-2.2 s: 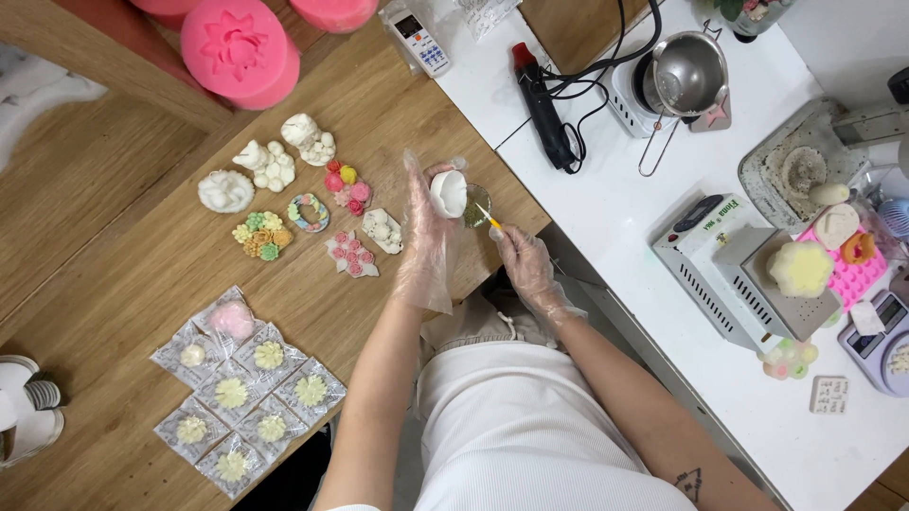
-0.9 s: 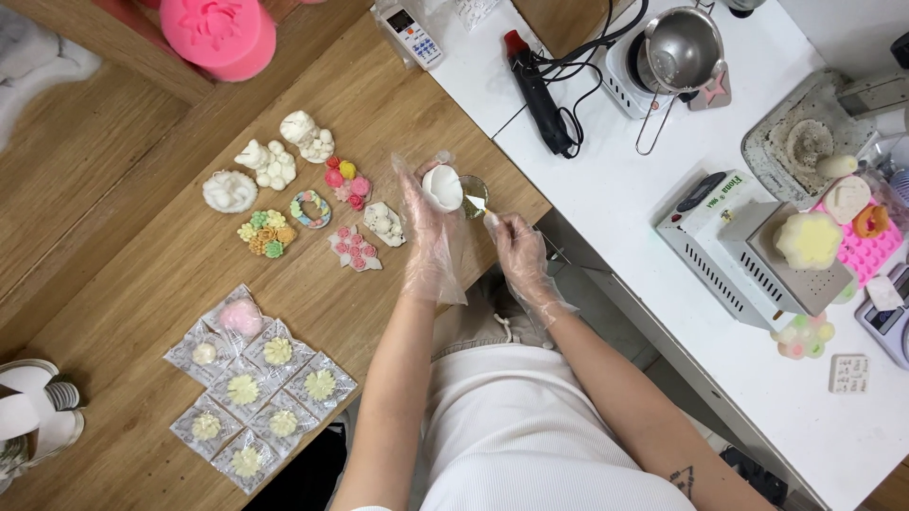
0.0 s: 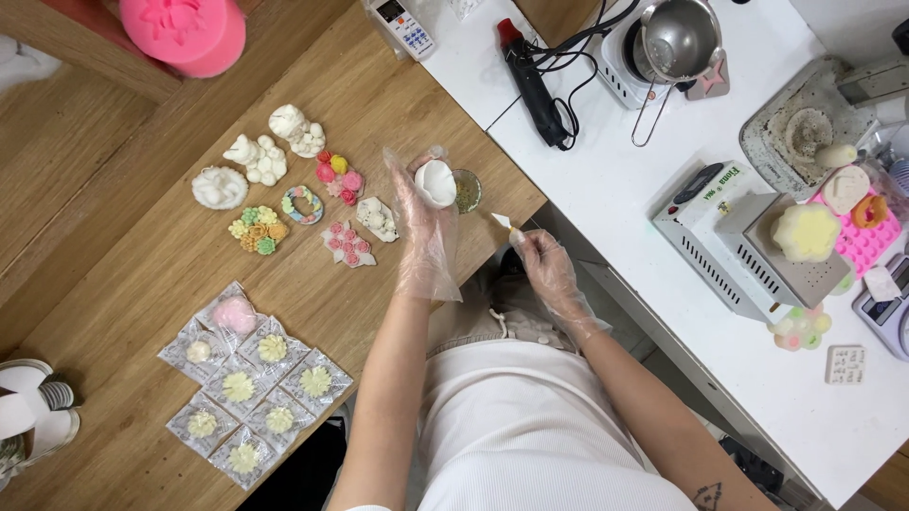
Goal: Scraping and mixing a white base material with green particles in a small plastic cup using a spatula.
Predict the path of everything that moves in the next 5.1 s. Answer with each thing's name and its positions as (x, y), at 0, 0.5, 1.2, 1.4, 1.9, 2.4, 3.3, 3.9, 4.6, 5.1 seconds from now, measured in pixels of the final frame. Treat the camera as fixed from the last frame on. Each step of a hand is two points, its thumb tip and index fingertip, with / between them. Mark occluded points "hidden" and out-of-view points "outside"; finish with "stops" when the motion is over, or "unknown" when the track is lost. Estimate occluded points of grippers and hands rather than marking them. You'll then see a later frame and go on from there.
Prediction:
small white cup: (436, 183) (426, 191) (428, 197) (421, 199) (431, 203) (454, 202) (476, 202) (470, 192) stops
yellow-handled spatula: (514, 231) (491, 216) (479, 221) (499, 205) (495, 202) (497, 197) (500, 173) (503, 180) (504, 188) (501, 181)
left hand: (381, 158)/(424, 160) (369, 179)/(409, 168) (372, 188)/(411, 176) (362, 180)/(405, 173) (394, 166)/(434, 168) (416, 161)/(468, 172) (457, 175)/(469, 152) (455, 159)/(466, 167) (460, 155)/(468, 146) (462, 157)/(476, 167)
right hand: (517, 238)/(518, 244) (494, 219)/(492, 232) (484, 229)/(495, 234) (495, 216)/(497, 230) (502, 208)/(491, 222) (505, 206)/(506, 191) (513, 180)/(506, 169) (516, 184)/(504, 174) (519, 193)/(509, 183) (519, 191)/(507, 180)

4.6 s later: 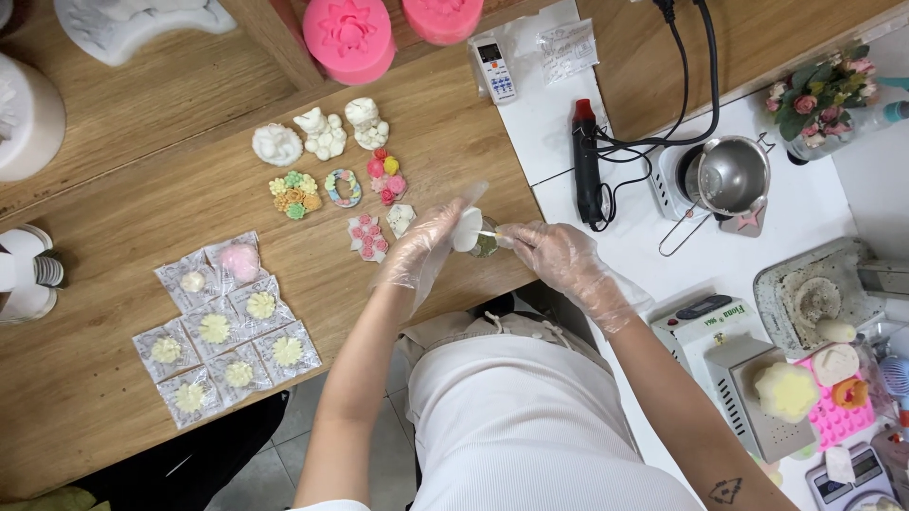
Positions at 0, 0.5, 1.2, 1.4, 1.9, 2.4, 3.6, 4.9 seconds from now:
left hand: (467, 194)/(480, 187) (469, 196)/(480, 208) (461, 195)/(466, 212) (463, 194)/(459, 219) (476, 180)/(497, 203) (452, 185)/(479, 189) (465, 194)/(485, 202) (464, 195)/(494, 192)

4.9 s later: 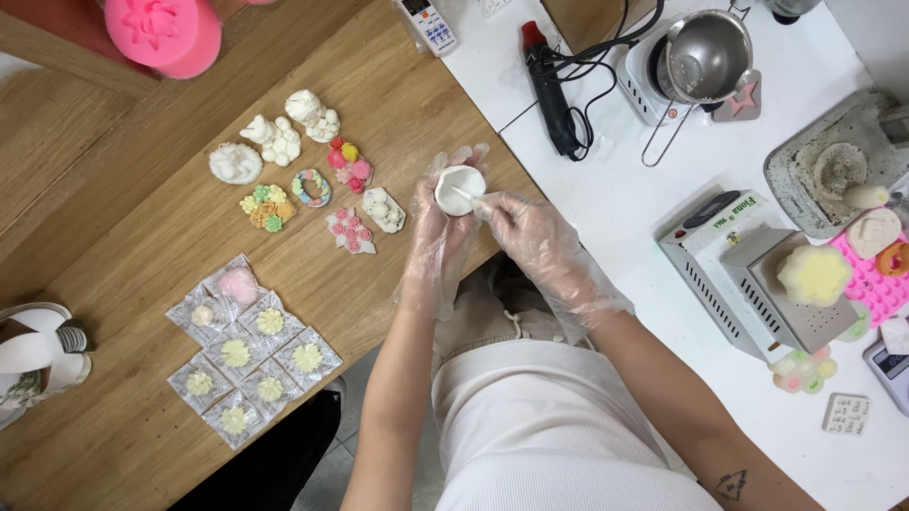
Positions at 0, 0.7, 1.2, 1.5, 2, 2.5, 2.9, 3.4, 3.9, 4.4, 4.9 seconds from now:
small white cup: (460, 190) (455, 186) (455, 187) (460, 188) (462, 187) (455, 188) (455, 195) (449, 184) (448, 188) (452, 199) (435, 183)
yellow-handled spatula: (476, 202) (466, 216) (466, 215) (468, 217) (467, 213) (486, 207) (480, 219) (468, 215) (478, 208) (466, 219) (485, 207)
left hand: (436, 166)/(466, 154) (433, 166)/(458, 153) (430, 168)/(448, 153) (435, 167)/(455, 159) (436, 166)/(459, 158) (425, 156)/(454, 153) (433, 167)/(453, 164) (421, 155)/(442, 151) (412, 159)/(435, 162) (421, 175)/(454, 174) (398, 144)/(432, 155)
right hand: (480, 213)/(478, 206) (477, 218)/(479, 221) (473, 220)/(474, 226) (480, 224)/(477, 230) (472, 216)/(475, 225) (485, 212)/(486, 216) (486, 221)/(493, 223) (479, 224)/(479, 225) (484, 214)/(480, 222) (474, 225)/(475, 224) (488, 204)/(484, 225)

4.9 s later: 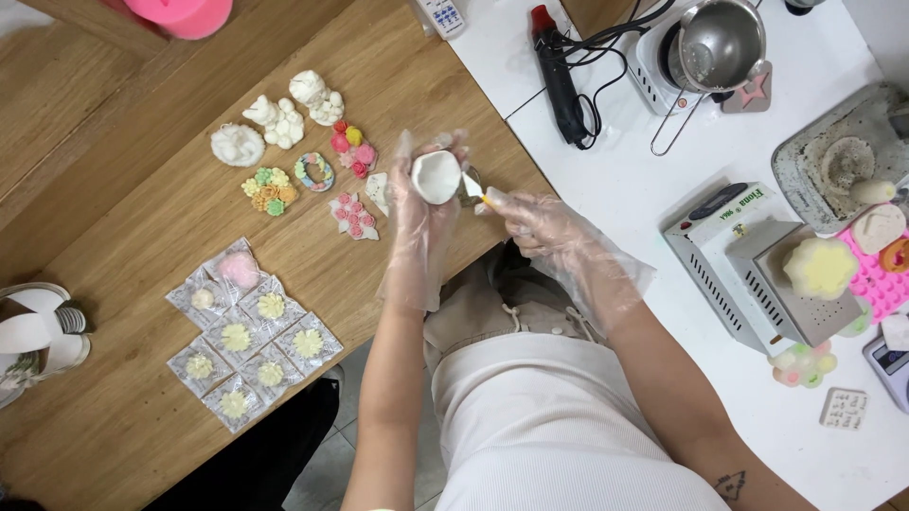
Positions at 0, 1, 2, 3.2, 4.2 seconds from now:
small white cup: (436, 176) (445, 235) (452, 238) (415, 236) (449, 220)
yellow-handled spatula: (486, 200) (494, 221) (475, 221) (539, 184) (457, 198)
left hand: (399, 136)/(433, 148) (427, 180)/(457, 190) (434, 187)/(456, 192) (365, 193)/(434, 206) (405, 190)/(465, 186)
right hand: (489, 197)/(484, 219) (497, 242)/(492, 220) (479, 226)/(476, 235) (537, 198)/(540, 206) (451, 222)/(435, 184)

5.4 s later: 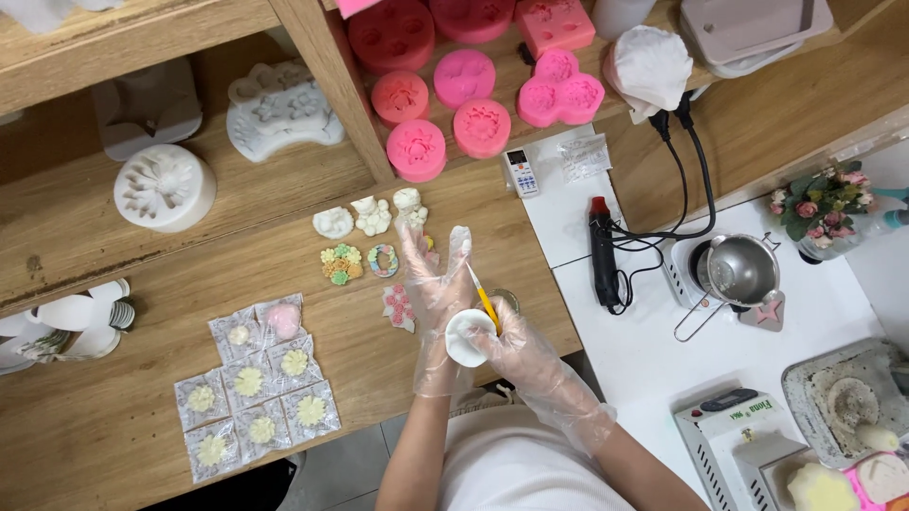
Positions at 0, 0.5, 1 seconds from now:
small white cup: (470, 338) (450, 350) (508, 307)
yellow-handled spatula: (486, 299) (465, 317) (537, 296)
left hand: (465, 241)/(396, 221) (427, 240)/(455, 227) (426, 261)/(466, 239)
right hand: (468, 332)/(471, 318) (454, 345)/(457, 329) (519, 299)/(510, 303)

